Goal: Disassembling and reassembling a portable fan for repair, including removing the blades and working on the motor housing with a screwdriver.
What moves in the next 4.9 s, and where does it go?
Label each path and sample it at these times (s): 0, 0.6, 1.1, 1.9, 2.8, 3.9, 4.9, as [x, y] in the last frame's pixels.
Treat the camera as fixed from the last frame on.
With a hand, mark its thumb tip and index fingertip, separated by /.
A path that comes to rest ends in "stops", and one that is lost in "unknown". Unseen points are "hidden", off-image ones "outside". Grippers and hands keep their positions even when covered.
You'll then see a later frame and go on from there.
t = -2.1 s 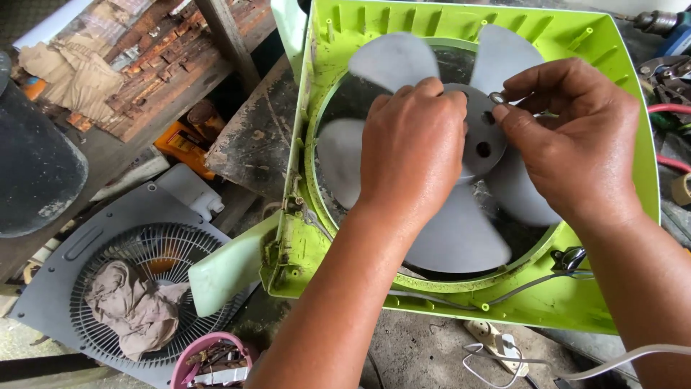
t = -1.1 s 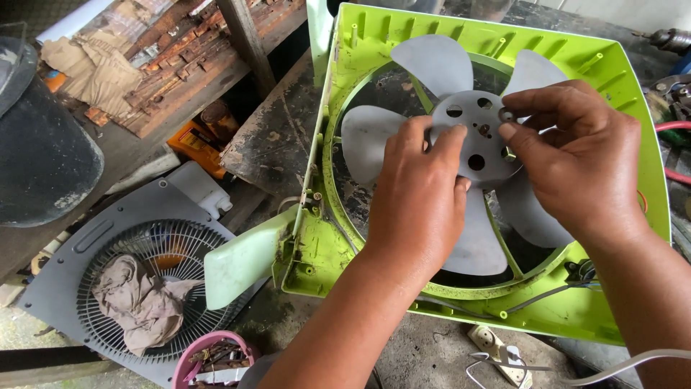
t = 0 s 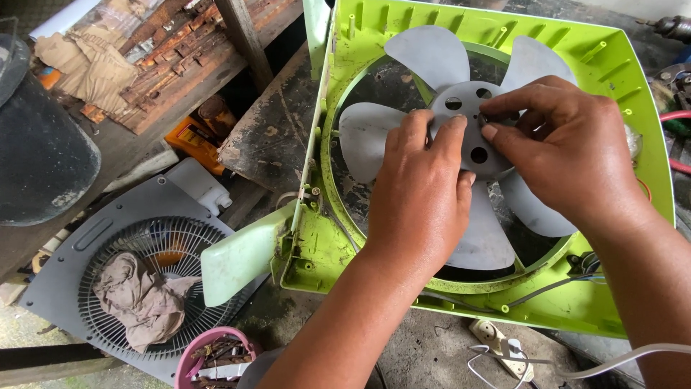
gray five-blade fan propeller: [478, 128] [478, 125] [482, 129] [483, 127] [479, 127] [492, 126] [485, 129]
left hand: [469, 178]/[461, 121] [466, 176]/[460, 120] [476, 172]/[475, 115] [476, 174]/[467, 117] [480, 179]/[474, 117] [482, 179]/[493, 115] [493, 187]/[472, 84]
right hand: [485, 127]/[482, 108] [488, 128]/[480, 107] [495, 123]/[487, 109] [491, 125]/[484, 108] [490, 128]/[479, 109] [515, 159]/[514, 91] [503, 189]/[492, 120]

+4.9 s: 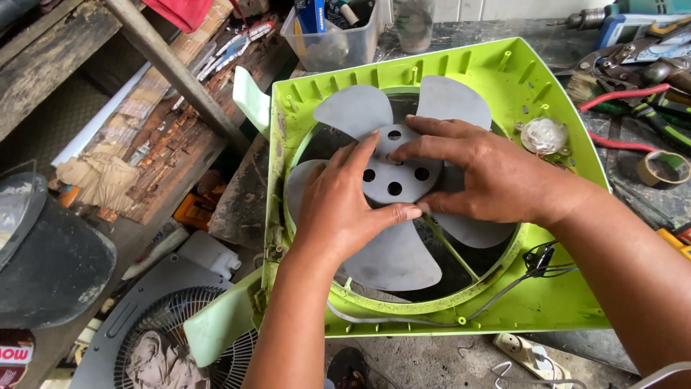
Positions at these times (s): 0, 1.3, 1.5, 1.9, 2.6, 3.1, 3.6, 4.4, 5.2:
gray five-blade fan propeller: [396, 164] [396, 167] [399, 164] [400, 166] [401, 167] [398, 166] [401, 169] [395, 170] [402, 178]
left hand: [417, 211]/[377, 131] [409, 196]/[374, 136] [384, 157]/[350, 126] [394, 159]/[349, 116] [389, 154]/[376, 127] [399, 150]/[383, 128] [395, 153]/[379, 126] [376, 159]/[382, 129] [379, 160]/[379, 133]
right hand: [427, 210]/[397, 157] [425, 199]/[419, 132] [429, 153]/[440, 137] [398, 159]/[430, 136] [386, 163]/[421, 140] [399, 158]/[424, 139] [405, 162]/[425, 139] [387, 170]/[403, 159] [389, 171]/[400, 167]

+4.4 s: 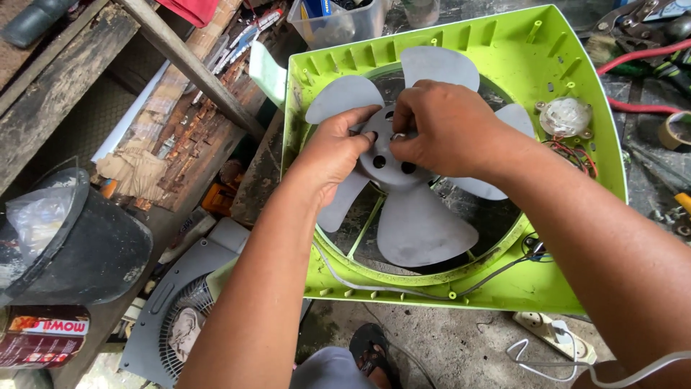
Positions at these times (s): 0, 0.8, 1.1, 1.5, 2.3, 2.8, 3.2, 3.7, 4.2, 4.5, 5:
gray five-blade fan propeller: [397, 144] [404, 151] [407, 149] [401, 146] [391, 144] [393, 143] [391, 147] [400, 140] [398, 107] [422, 175] [491, 265]
left hand: [377, 134]/[383, 105] [380, 134]/[381, 108] [372, 135]/[374, 110] [369, 137]/[380, 118] [379, 126]/[363, 116] [364, 128]/[349, 117] [369, 130]/[352, 116] [361, 125]/[358, 112] [342, 85]/[337, 53] [381, 148]/[382, 94] [456, 234]/[453, 195]
right hand: [389, 144]/[404, 132] [390, 144]/[401, 140] [391, 152]/[410, 134] [399, 144]/[413, 152] [435, 108]/[446, 119] [407, 135]/[444, 144] [401, 135]/[439, 145] [411, 121]/[450, 144] [409, 70]/[481, 104] [568, 97]/[578, 68] outside/[663, 177]

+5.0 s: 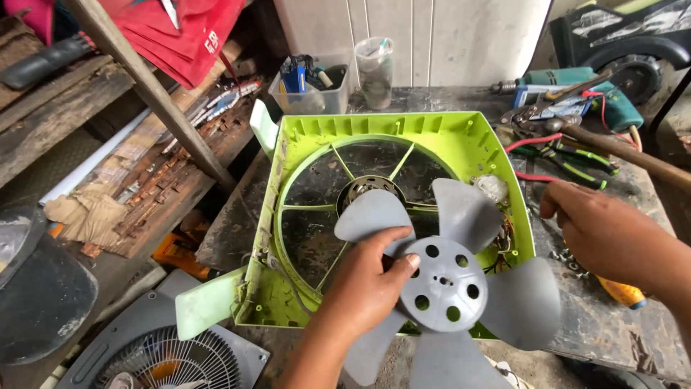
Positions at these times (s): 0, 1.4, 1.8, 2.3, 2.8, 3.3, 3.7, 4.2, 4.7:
gray five-blade fan propeller: [443, 283] [439, 289] [446, 298] [442, 299] [432, 282] [441, 281] [447, 279] [448, 284] [456, 278]
small round metal washer: hidden hidden [448, 250] [452, 281] [448, 279] [447, 280] [448, 276] [446, 283] hidden
left hand: [416, 257]/[412, 230] [419, 239]/[425, 231] [442, 254]/[442, 241] [445, 286]/[444, 271] [434, 312]/[413, 261] [445, 332]/[429, 268] [451, 332]/[442, 279] [452, 345]/[420, 247] [436, 342]/[415, 268]
right hand: [570, 216]/[552, 220] [432, 271]/[439, 221] [455, 259]/[454, 239] [458, 290]/[460, 264] [454, 287]/[448, 267] [457, 299]/[449, 267] [469, 317]/[452, 272] [468, 344]/[447, 284] [471, 333]/[471, 274]

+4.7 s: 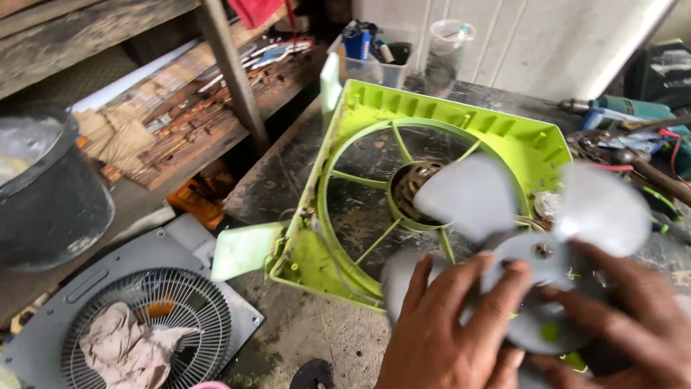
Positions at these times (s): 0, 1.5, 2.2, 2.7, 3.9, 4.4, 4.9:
gray five-blade fan propeller: [543, 292] [439, 171] stops
left hand: [512, 354]/[524, 271] [368, 218]/[320, 167] [353, 224]/[299, 175] [352, 228]/[303, 179] [353, 227]/[308, 179] [362, 230]/[315, 182] [360, 226]/[315, 178]
right hand: [531, 352]/[551, 290] [423, 206]/[439, 169] [419, 211]/[436, 171] [421, 205]/[441, 166] [418, 213]/[448, 163] [423, 217]/[429, 171] [428, 215]/[434, 170]

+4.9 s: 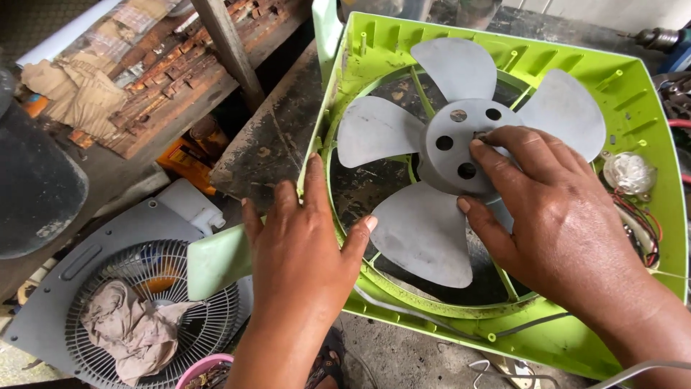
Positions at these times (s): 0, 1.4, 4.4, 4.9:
right hand: [465, 207]/[478, 144] outside outside outside

